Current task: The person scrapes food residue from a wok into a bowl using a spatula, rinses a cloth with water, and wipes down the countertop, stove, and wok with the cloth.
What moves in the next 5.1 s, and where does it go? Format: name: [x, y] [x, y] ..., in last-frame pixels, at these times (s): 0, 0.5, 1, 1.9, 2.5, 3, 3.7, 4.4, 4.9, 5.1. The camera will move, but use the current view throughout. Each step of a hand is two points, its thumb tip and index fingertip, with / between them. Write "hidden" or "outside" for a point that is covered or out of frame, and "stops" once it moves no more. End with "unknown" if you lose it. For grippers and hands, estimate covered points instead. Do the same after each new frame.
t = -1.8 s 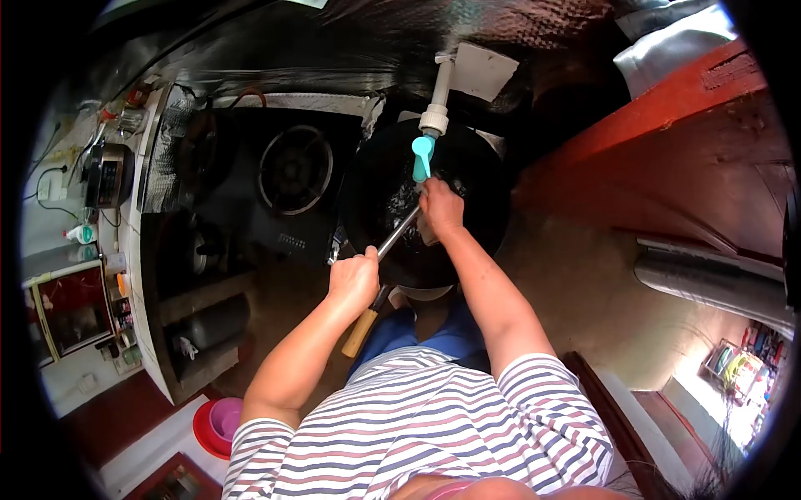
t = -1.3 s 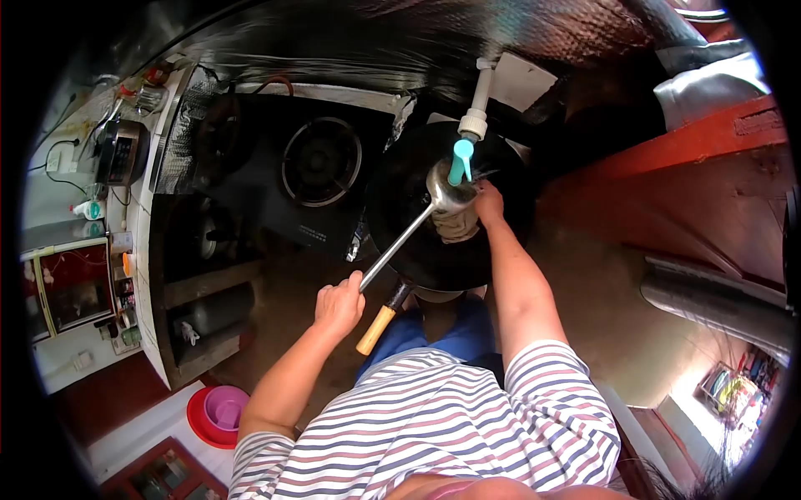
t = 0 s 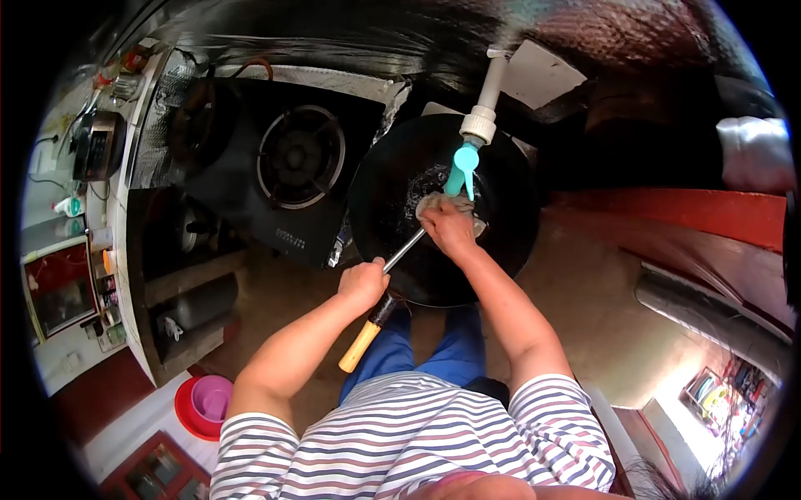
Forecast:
metal spatula with wooden handle: [403, 251] [398, 245] [397, 255] [391, 262] [396, 262] [397, 270] [409, 262] [404, 270] [398, 262] [401, 270]
beige cleaning cloth: [456, 209] [459, 231] [444, 236] [448, 240] [475, 224] [466, 231] [475, 214] [461, 211] [478, 229] [477, 229]
left hand: [389, 274]/[378, 269] [372, 279]/[362, 274] [367, 293]/[358, 286] [361, 294]/[350, 289] [363, 299]/[350, 295] [358, 309]/[346, 304] [363, 299]/[351, 296] [362, 306]/[351, 299] [364, 299]/[351, 296] [364, 308]/[349, 306]
right hand: [424, 222]/[424, 216] [464, 193]/[465, 187] [443, 197]/[447, 196] [444, 194]/[449, 192] [435, 213]/[438, 208] [451, 219]/[455, 208] [462, 223]/[469, 209] [464, 201]/[465, 203] [444, 214]/[443, 211] [459, 204]/[461, 203]

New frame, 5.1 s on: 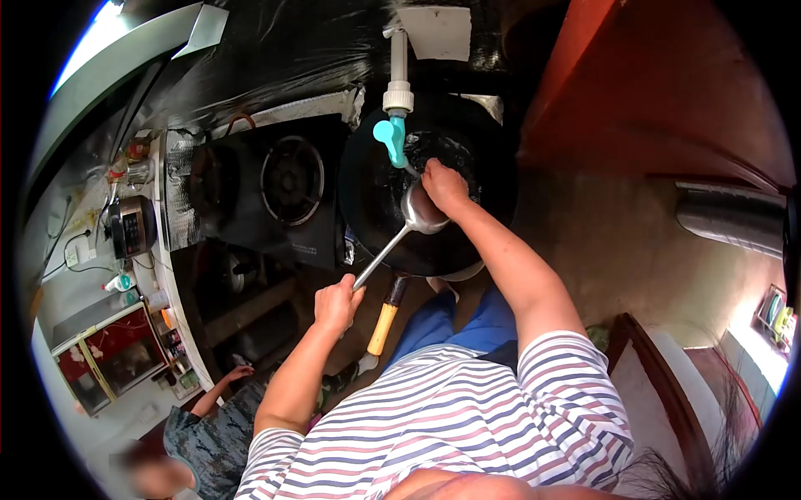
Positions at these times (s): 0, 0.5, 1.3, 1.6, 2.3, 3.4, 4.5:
metal spatula with wooden handle: [389, 247] [374, 243] [362, 242] [368, 229] [375, 225] [400, 215] [382, 270]
beige cleaning cloth: [447, 190] [447, 190] [424, 196] [431, 183] [430, 187] [400, 218] [432, 189]
left hand: [363, 288]/[350, 290] [362, 289]/[349, 293] [343, 280]/[332, 278] [343, 251]/[336, 251] [359, 271]/[346, 270] [387, 220]/[399, 226] [372, 335]/[369, 321]
right hand: [425, 173]/[429, 171] [409, 186]/[414, 184] [428, 188]/[425, 187] [399, 187]/[402, 182] [419, 180]/[420, 172] [379, 247]/[378, 242] [445, 136]/[444, 135]

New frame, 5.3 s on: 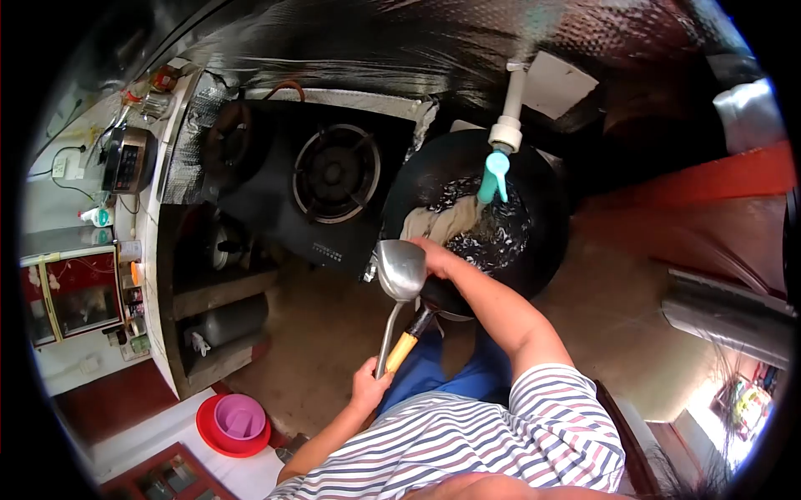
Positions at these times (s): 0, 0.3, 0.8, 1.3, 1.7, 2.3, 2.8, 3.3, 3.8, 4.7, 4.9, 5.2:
beige cleaning cloth: [438, 222] [473, 267] [510, 201] [478, 222] [477, 225] [456, 188] [460, 251] [520, 207] [434, 155] [528, 242] [521, 192] [476, 191]
right hand: [403, 250]/[401, 255] [479, 300]/[492, 299] [521, 173]/[520, 167] [489, 210]/[492, 198] [476, 223]/[473, 219] [414, 172]/[415, 170] [456, 291]/[464, 297] [539, 187]/[540, 189] [426, 176]/[429, 164] [543, 257]/[543, 255] [529, 202]/[526, 195] [482, 207]/[482, 196]

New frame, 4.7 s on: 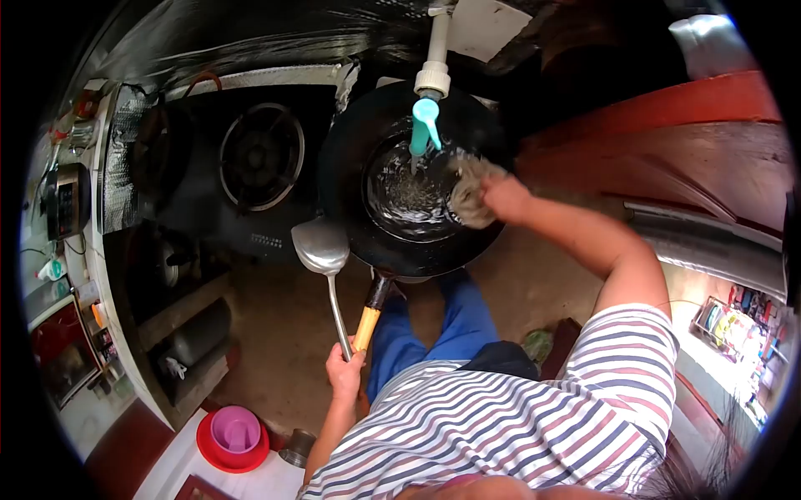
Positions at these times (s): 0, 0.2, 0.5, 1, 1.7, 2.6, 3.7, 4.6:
metal spatula with wooden handle: [332, 286] [334, 286] [332, 288] [335, 287] [347, 281] [345, 280] [352, 297] [375, 249]
beige cleaning cloth: [473, 190] [457, 139] [410, 147] [404, 197] [416, 129] [385, 221] [413, 176] [393, 233]
left hand: [362, 352]/[355, 348] [363, 352]/[356, 350] [363, 351]/[358, 343] [362, 352]/[356, 344] [367, 352]/[360, 341] [362, 352]/[355, 353] [364, 375]/[357, 374] [376, 291]/[364, 285]
right hand: [491, 204]/[492, 202] [468, 150]/[464, 143] [419, 163]/[417, 151] [401, 228]/[395, 214] [427, 138]/[426, 128] [457, 159]/[450, 147] [414, 224]/[415, 221] [404, 183]/[377, 183]

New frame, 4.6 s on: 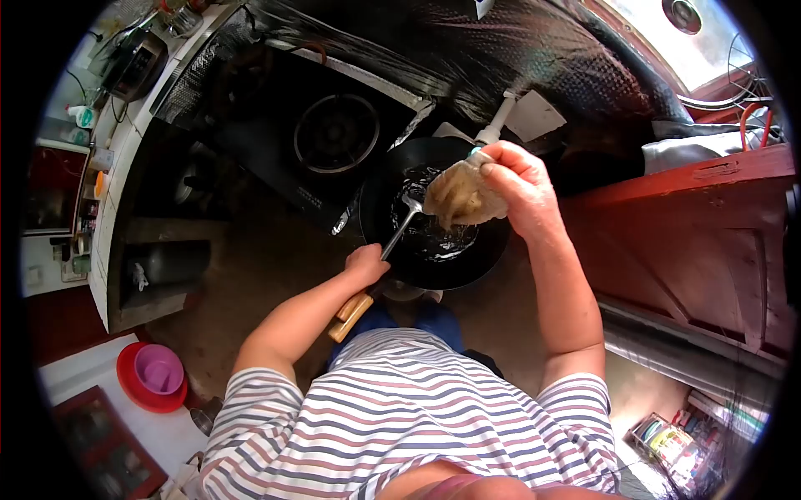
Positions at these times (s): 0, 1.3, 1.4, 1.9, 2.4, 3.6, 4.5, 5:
beige cleaning cloth: [463, 194] [457, 218] [462, 225] [470, 228] [454, 201] [442, 220] [460, 218] [484, 185]
left hand: [387, 268]/[378, 261] [444, 246]/[443, 212] [465, 240]/[462, 214] [465, 229]/[465, 215] [456, 187]/[444, 167] [438, 200]/[436, 189] [461, 230]/[458, 234] [484, 231]/[487, 229]
right hand: [487, 167]/[475, 164] [454, 238]/[452, 235] [475, 234]/[471, 233] [491, 227]/[490, 221] [478, 206]/[450, 207] [432, 239]/[440, 223] [453, 226]/[461, 209] [490, 204]/[499, 187]

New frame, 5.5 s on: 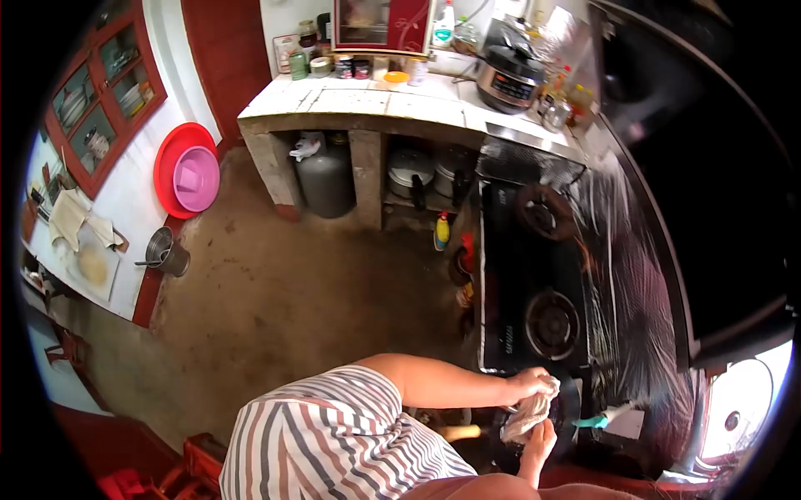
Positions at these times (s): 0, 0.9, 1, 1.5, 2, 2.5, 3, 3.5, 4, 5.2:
beige cleaning cloth: [531, 411] [430, 187] [427, 165] [316, 75] [303, 93] [275, 92] [349, 88] [417, 99] [448, 93] [537, 119]
left hand: [553, 389]/[553, 386] [413, 207]/[433, 207] [406, 187]/[421, 186] [296, 66]/[294, 70] [321, 89]/[322, 82] [281, 101]/[280, 89] [369, 96]/[369, 85] [441, 106]/[436, 95] [470, 95]/[470, 86] [551, 115]/[551, 114]
right hand: [538, 421]/[533, 419] [442, 167]/[446, 160] [440, 137]/[442, 132] [372, 67]/[372, 66] [356, 100]/[357, 102] [354, 102]/[357, 103] [397, 112]/[400, 114] [479, 124]/[480, 125] [501, 165]/[502, 167] [540, 133]/[546, 134]

